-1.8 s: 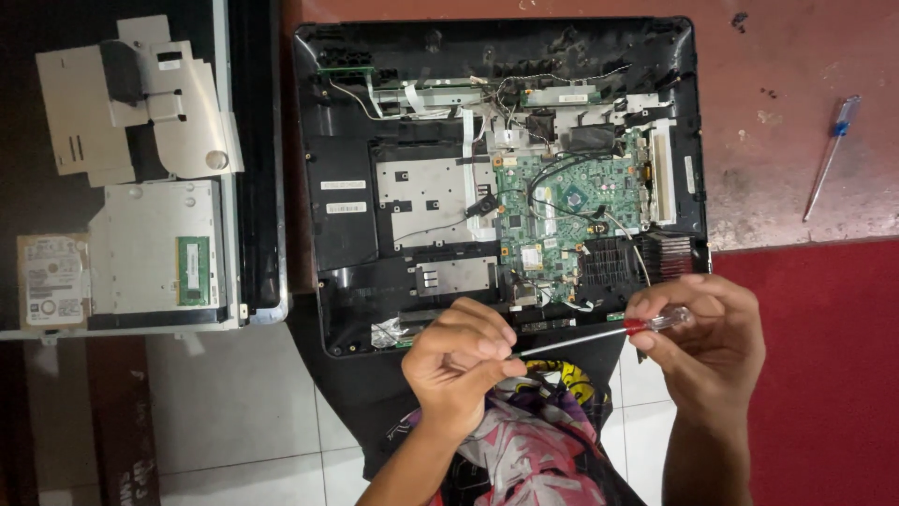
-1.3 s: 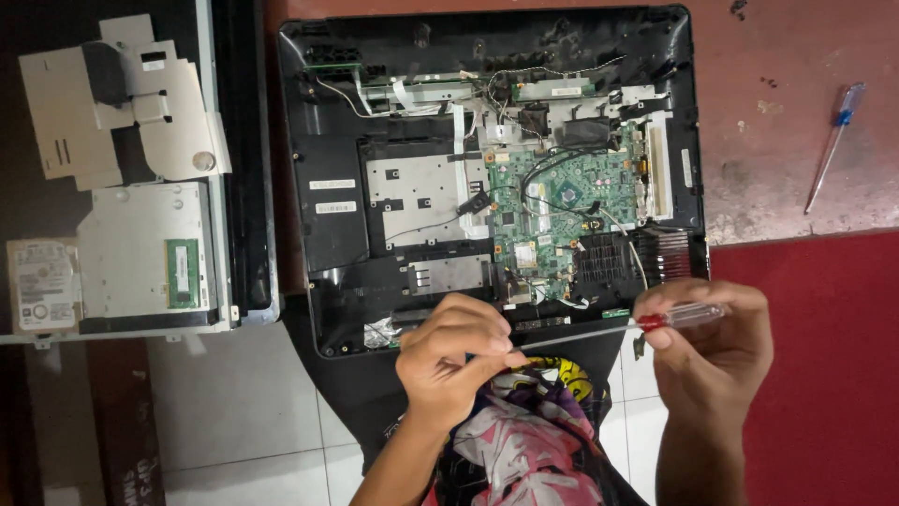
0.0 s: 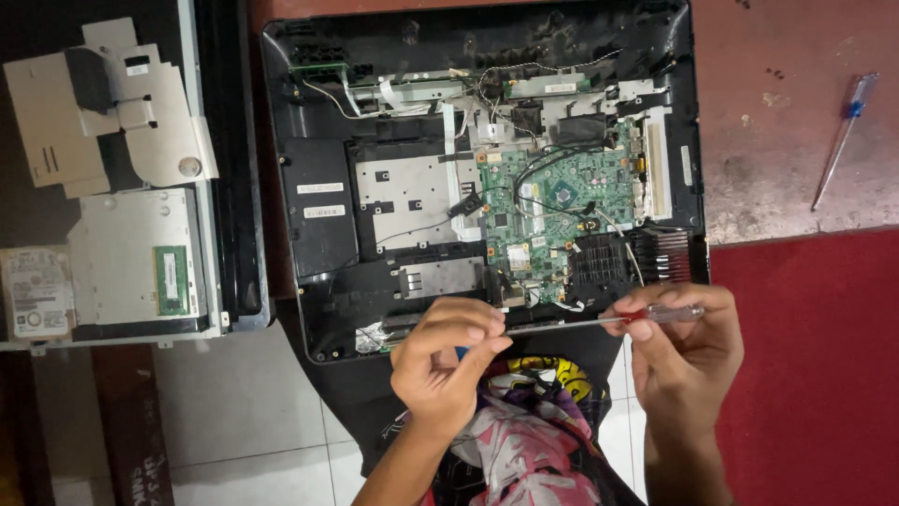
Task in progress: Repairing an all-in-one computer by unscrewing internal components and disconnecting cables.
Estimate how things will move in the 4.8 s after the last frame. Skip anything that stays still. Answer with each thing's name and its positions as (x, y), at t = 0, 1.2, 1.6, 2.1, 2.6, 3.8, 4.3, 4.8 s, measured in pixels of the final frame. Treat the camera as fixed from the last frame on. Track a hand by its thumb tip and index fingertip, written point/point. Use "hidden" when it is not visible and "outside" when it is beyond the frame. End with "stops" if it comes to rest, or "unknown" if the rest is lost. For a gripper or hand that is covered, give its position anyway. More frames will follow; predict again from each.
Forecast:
red-collared clear-handled screwdriver: (607, 320) (645, 232) (629, 232) (616, 229) (614, 233) (572, 246) (551, 258) (563, 240)
left hand: (506, 339)/(480, 337) (563, 304)/(532, 255) (560, 297)/(529, 255) (560, 295)/(530, 253) (559, 295)/(532, 255) (561, 295)/(534, 255) (558, 299)/(530, 261) (556, 298)/(527, 261)
right hand: (637, 324)/(668, 306) (661, 228)/(707, 203) (637, 232)/(688, 189) (630, 227)/(680, 183) (628, 229)/(684, 183) (547, 244)/(563, 225) (532, 258)/(541, 246) (551, 238)/(579, 217)

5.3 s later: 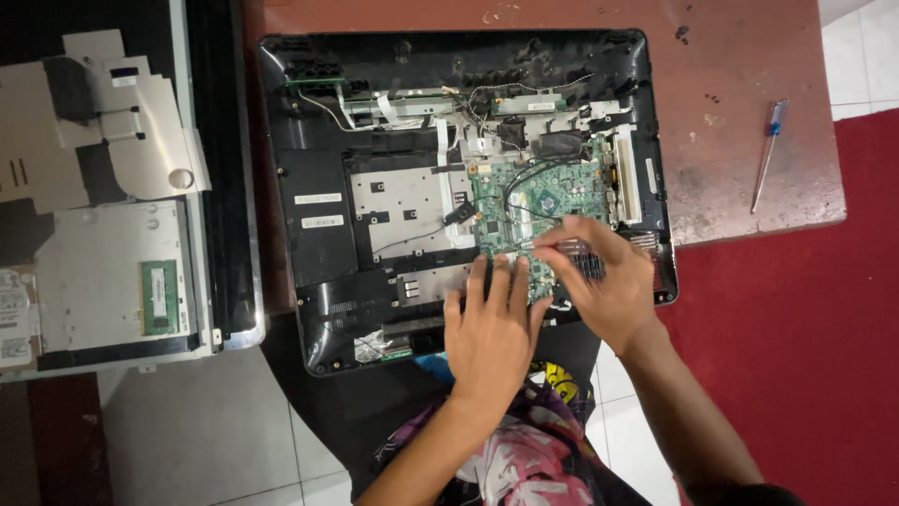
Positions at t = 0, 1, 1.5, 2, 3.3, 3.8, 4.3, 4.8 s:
right hand: (534, 249)/(546, 235) (541, 252)/(565, 237) (534, 257)/(554, 248) (540, 252)/(561, 238) (549, 253)/(556, 224) (538, 255)/(542, 230) (541, 256)/(556, 232) (540, 259)/(549, 220)

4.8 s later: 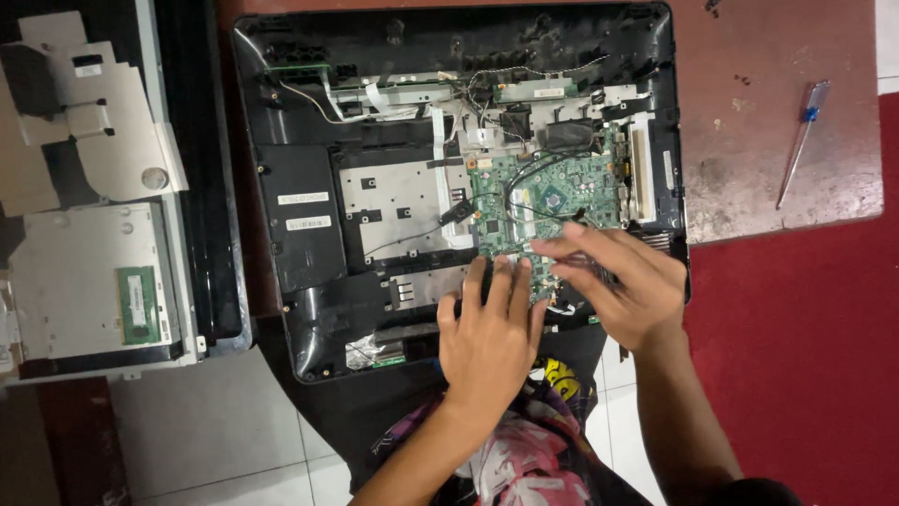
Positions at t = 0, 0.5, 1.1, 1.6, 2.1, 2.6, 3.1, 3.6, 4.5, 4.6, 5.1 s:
red-collared clear-handled screwdriver: (560, 257) (559, 263) (565, 254) (561, 253) (562, 260) (565, 265) (542, 280) (555, 263) (570, 268) (572, 267) (785, 225)
left hand: (545, 295)/(525, 263) (545, 296)/(525, 264) (547, 296)/(526, 265) (549, 296)/(526, 264) (549, 294)/(526, 264) (550, 295)/(526, 265) (542, 292)/(523, 273) (545, 294)/(525, 268) (549, 298)/(518, 279) (547, 300)/(513, 285) (490, 322)/(463, 322)
right hand: (549, 262)/(560, 221) (553, 267)/(555, 245) (542, 258)/(558, 236) (541, 257)/(554, 228) (545, 260)/(555, 230) (541, 259)/(546, 235) (521, 270)/(532, 261) (531, 266)/(535, 246) (533, 262)/(571, 257) (547, 264)/(580, 254) (795, 229)/(829, 250)

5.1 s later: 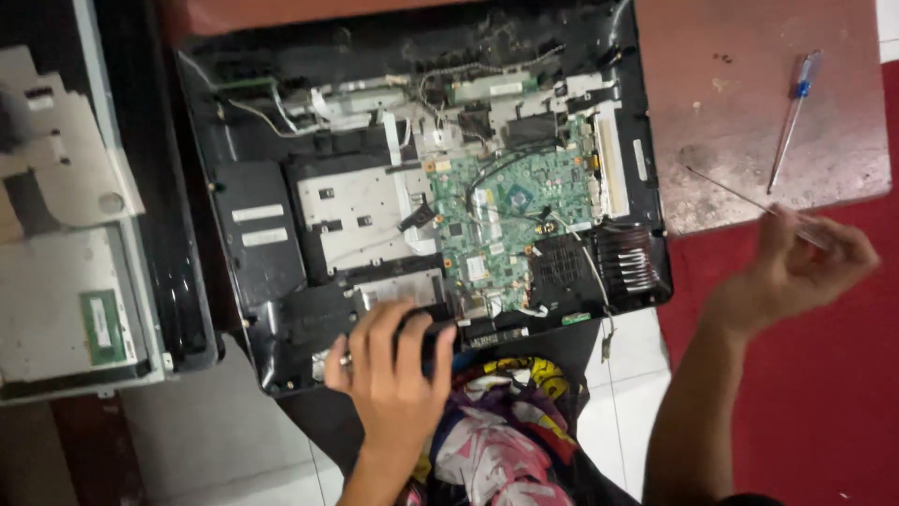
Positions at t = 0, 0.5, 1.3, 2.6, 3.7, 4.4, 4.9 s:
red-collared clear-handled screwdriver: (763, 208) (679, 187) (673, 178) stops
small black plastic piece: (416, 218) (416, 218) (416, 218) (416, 218) (380, 208) (361, 196) (361, 196)
thin dark antenna cable: (386, 238) (386, 238) (386, 238) (395, 236) (427, 196) (460, 228) (468, 233)
left hand: (453, 322)/(428, 322) (452, 313)/(430, 299) (424, 294)/(407, 287) (369, 264)/(363, 258) (386, 216)/(378, 198) (436, 258)/(458, 254) (451, 244)/(463, 248)
right hand: (780, 211)/(814, 232) (700, 196)/(717, 198) (569, 228)/(557, 213) (445, 198)/(441, 196) (439, 196)/(448, 198) (509, 246)/(500, 229) (505, 263)/(492, 249)

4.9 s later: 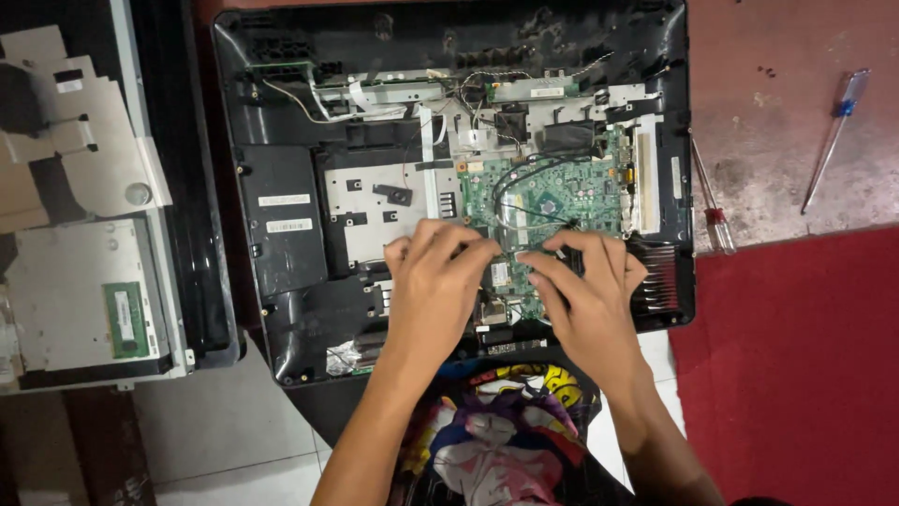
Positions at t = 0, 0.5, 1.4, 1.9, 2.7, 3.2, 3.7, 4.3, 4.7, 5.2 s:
right hand: (534, 274)/(523, 259) (536, 268)/(520, 260) (518, 258)/(523, 249) stops

